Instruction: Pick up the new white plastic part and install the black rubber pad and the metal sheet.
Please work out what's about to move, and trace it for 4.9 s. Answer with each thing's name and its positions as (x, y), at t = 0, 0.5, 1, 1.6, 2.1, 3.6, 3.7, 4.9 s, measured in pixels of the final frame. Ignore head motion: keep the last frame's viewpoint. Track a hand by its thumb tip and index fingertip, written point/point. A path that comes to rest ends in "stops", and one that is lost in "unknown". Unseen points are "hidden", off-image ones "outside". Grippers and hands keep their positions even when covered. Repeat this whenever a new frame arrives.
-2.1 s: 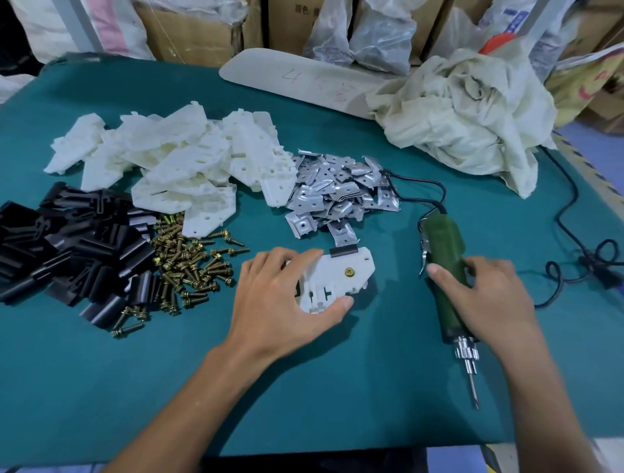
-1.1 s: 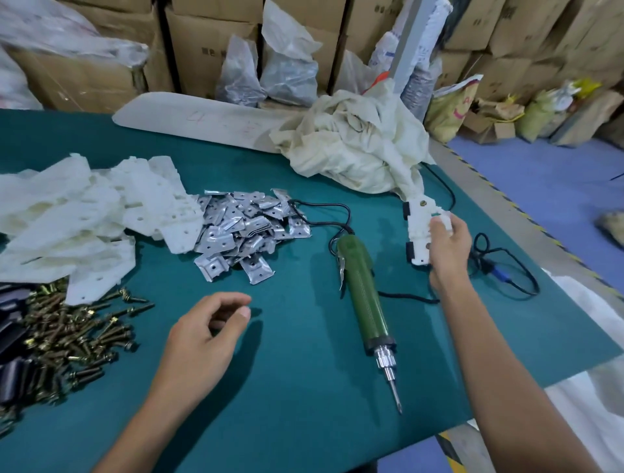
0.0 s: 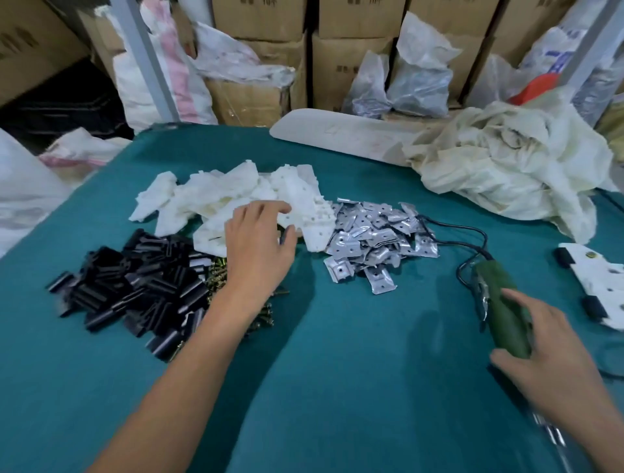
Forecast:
white plastic plate: (305, 208) (301, 196) (337, 187) (361, 249) (359, 352) (359, 325) (359, 325) (360, 347)
black rubber pad: hidden hidden hidden hidden hidden (224, 273) (257, 261) (390, 306)
black rubber pad: hidden hidden hidden hidden hidden (152, 291) (155, 291) (309, 290)
left hand: (288, 226)/(285, 208) (304, 233)/(331, 220) (295, 156)/(304, 160) (316, 262)/(310, 214) (252, 293)/(256, 293) (168, 287)/(165, 275) (170, 288)/(170, 274) (368, 318)/(345, 308)
right hand: (492, 362)/(501, 295) (419, 344)/(427, 298) (387, 304)/(390, 277) (416, 260)/(419, 250) (364, 291)/(371, 287) (220, 272)/(223, 264) (252, 259)/(251, 243) (394, 297)/(385, 295)

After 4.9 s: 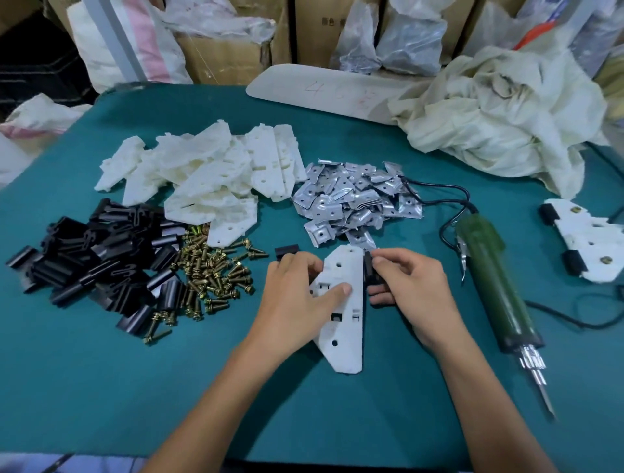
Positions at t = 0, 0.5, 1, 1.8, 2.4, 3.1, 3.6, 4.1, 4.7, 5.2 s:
white plastic plate: (340, 310) (346, 307) (342, 305) (343, 307) (317, 270) (326, 293) (332, 325) stops
black rubber pad: (371, 268) (353, 262) (349, 260) (353, 261) (321, 224) (334, 251) (345, 282) (346, 282) (348, 282) (348, 274)
black rubber pad: (287, 252) (287, 252) (287, 252) (284, 250) (358, 288) (350, 325) (357, 356) stops
small metal sheet: hidden hidden hidden hidden hidden (357, 243) (368, 244) (337, 275) (325, 277) (330, 274)
left hand: (349, 281)/(325, 272) (348, 276)/(340, 255) (348, 270)/(336, 250) (347, 274)/(335, 247) (312, 240)/(304, 231) (326, 261)/(312, 240) (333, 292)/(318, 263) (335, 297)/(334, 252) (325, 293)/(320, 260) (326, 290)/(325, 258)
right hand: (376, 260)/(367, 258) (356, 253)/(359, 245) (351, 253)/(355, 244) (283, 248)/(274, 237) (359, 284)/(346, 279) (368, 265)/(367, 265) (358, 251)/(378, 238) (340, 294)/(349, 256) (373, 270)/(357, 267) (348, 276)/(348, 267)

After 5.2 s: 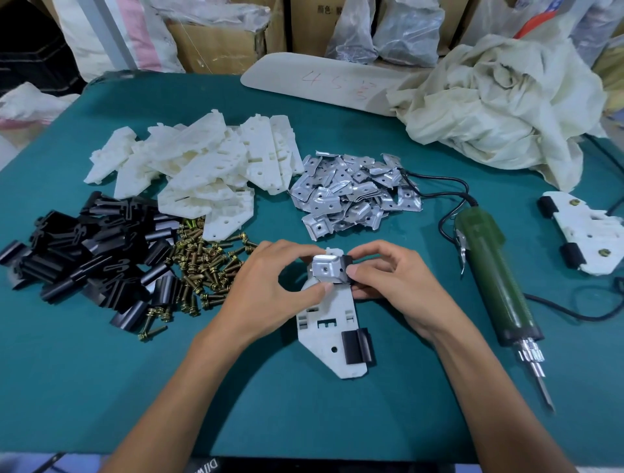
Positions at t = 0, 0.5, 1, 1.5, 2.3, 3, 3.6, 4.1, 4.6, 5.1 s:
white plastic plate: (329, 318) (327, 317) (327, 310) (321, 303) (336, 302) (336, 302) (336, 302) (336, 302) (336, 302) (337, 295)
black rubber pad: (347, 268) (347, 266) (354, 259) (356, 257) (366, 267) (366, 267) (366, 267) (366, 267) (366, 267) (361, 254)
black rubber pad: (357, 346) (356, 347) (356, 344) (345, 342) (355, 334) (355, 334) (355, 334) (355, 334) (362, 335) (366, 323)
small metal sheet: (329, 268) (328, 267) (334, 261) (336, 258) (345, 260) (345, 260) (345, 260) (345, 260) (345, 260) (340, 252)
small metal sheet: hidden hidden hidden hidden (312, 224) (289, 236) (283, 259) (317, 305) (338, 329) (341, 321)
left hand: (325, 284)/(324, 252) (323, 283)/(323, 250) (338, 283)/(331, 236) (326, 266)/(315, 286) (337, 221)/(303, 196) (314, 224)/(272, 189) (273, 267)/(290, 205) (313, 319)/(335, 236) (332, 340)/(361, 258) (337, 337)/(352, 264)
right hand: (347, 270)/(347, 261) (348, 269)/(349, 260) (348, 265)/(355, 252) (352, 262)/(356, 250) (372, 242)/(379, 243) (374, 240)/(378, 238) (382, 305)/(382, 303) (375, 319)/(362, 315) (363, 326)/(360, 318) (357, 317)/(370, 304)

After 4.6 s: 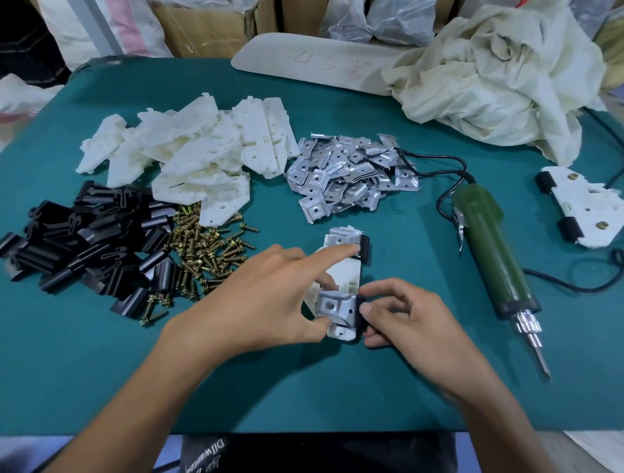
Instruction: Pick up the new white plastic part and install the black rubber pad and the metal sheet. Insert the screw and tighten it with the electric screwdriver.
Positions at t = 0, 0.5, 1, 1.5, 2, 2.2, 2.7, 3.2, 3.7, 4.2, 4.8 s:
white plastic plate: (340, 280) (335, 274) (330, 184) (326, 194) (329, 199) (329, 203) (343, 244) (334, 270) stops
black rubber pad: (365, 248) (359, 234) (367, 148) (360, 157) (359, 161) (354, 169) (325, 234) (296, 297) stops
black rubber pad: (362, 313) (365, 301) (364, 229) (358, 235) (360, 232) (359, 230) (386, 257) (369, 293) stops
small metal sheet: (342, 240) (338, 232) (345, 143) (337, 154) (336, 159) (333, 167) (310, 206) hidden hidden hidden hidden
small metal sheet: (337, 307) (340, 300) (340, 231) (334, 238) (336, 239) (337, 236) (371, 247) hidden hidden hidden hidden
brass screw: hidden hidden hidden hidden hidden hidden hidden hidden (237, 220) (359, 237) (368, 260)
left hand: (332, 319)/(358, 237) (337, 316)/(350, 243) (334, 238)/(324, 191) (327, 248)/(320, 206) (328, 251)/(323, 210) (327, 249)/(322, 214) (326, 245)/(325, 224) (322, 226)/(323, 226) (234, 228)/(234, 228) (282, 268)/(284, 262) (296, 262)/(307, 257)
right hand: (362, 305)/(359, 297) (356, 296)/(369, 283) (355, 230)/(372, 216) (352, 235)/(357, 215) (352, 236)/(356, 222) (352, 234)/(354, 218) (379, 245)/(361, 225) (381, 217)/(374, 203) (249, 222)/(241, 217) (359, 230)/(354, 222) (371, 265)/(367, 259)

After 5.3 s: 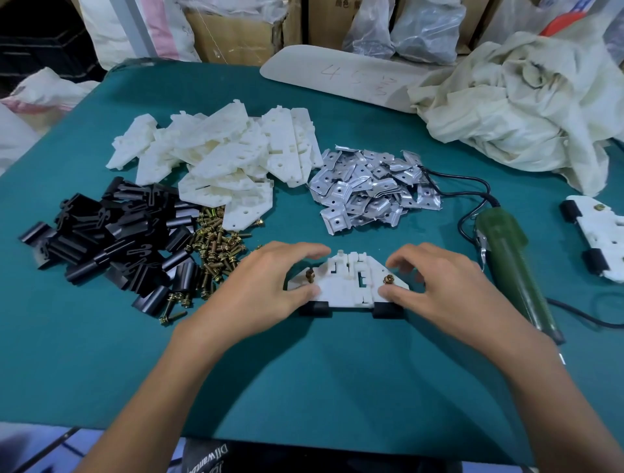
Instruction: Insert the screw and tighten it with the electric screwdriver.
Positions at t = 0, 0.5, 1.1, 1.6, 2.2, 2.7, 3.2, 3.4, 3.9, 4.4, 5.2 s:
green electric screwdriver: (517, 276) (517, 276) (517, 276) (517, 277) (541, 233) (558, 161) (527, 146) (518, 145) (502, 145) (497, 142) (547, 148)
left hand: (317, 286)/(328, 252) (316, 279)/(323, 252) (321, 287)/(322, 250) (314, 280)/(321, 249) (370, 315)/(358, 237) (371, 316)/(355, 244) (371, 315)/(355, 243) (371, 314)/(354, 244) (373, 314)/(356, 245) (373, 312)/(354, 244) (366, 310)/(378, 246)
right hand: (381, 285)/(388, 276) (381, 282)/(393, 282) (390, 289)/(384, 261) (481, 278)/(527, 251) (562, 218)/(508, 214) (523, 136)/(497, 164) (441, 153)/(440, 170) (432, 159)/(415, 167) (412, 169)/(426, 187) (408, 165)/(419, 185) (473, 131)/(477, 163)

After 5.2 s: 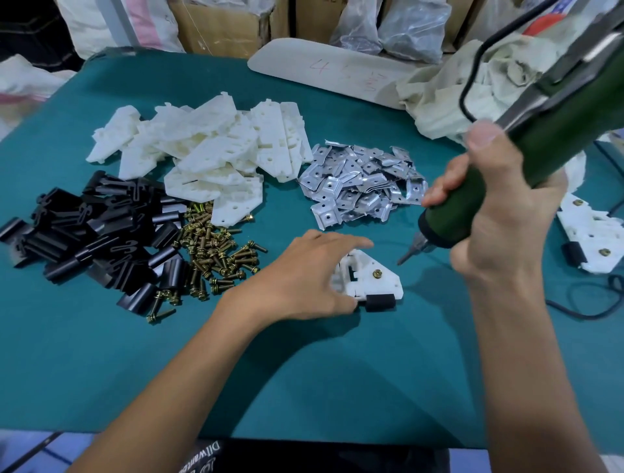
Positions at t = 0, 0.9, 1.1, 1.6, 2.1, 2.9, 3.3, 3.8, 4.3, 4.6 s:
green electric screwdriver: (536, 141) (564, 142) (544, 136) (518, 137) (513, 136) (504, 134) (505, 132) (508, 131) (531, 135) (467, 248)
black rubber pad: hidden (373, 257) (373, 257) (372, 256) (372, 257) (372, 255) (372, 254) (371, 253) (367, 253) (364, 243)
brass screw: hidden (386, 277) (386, 278) (384, 275) (383, 275) (383, 275) (382, 275) (381, 275) (378, 273) (376, 261)
left hand: (358, 305)/(369, 241) (361, 317)/(345, 240) (386, 322)/(358, 250) (384, 314)/(355, 256) (382, 313)/(355, 256) (378, 311)/(356, 255) (379, 310)/(355, 254) (378, 308)/(356, 254) (377, 309)/(352, 250) (375, 299)/(348, 244)
right hand: (464, 125)/(468, 157) (485, 135)/(486, 163) (452, 142)/(455, 167) (425, 153)/(433, 179) (420, 154)/(426, 178) (406, 154)/(421, 180) (408, 151)/(422, 173) (410, 151)/(420, 175) (468, 124)/(459, 148) (442, 237)/(449, 238)

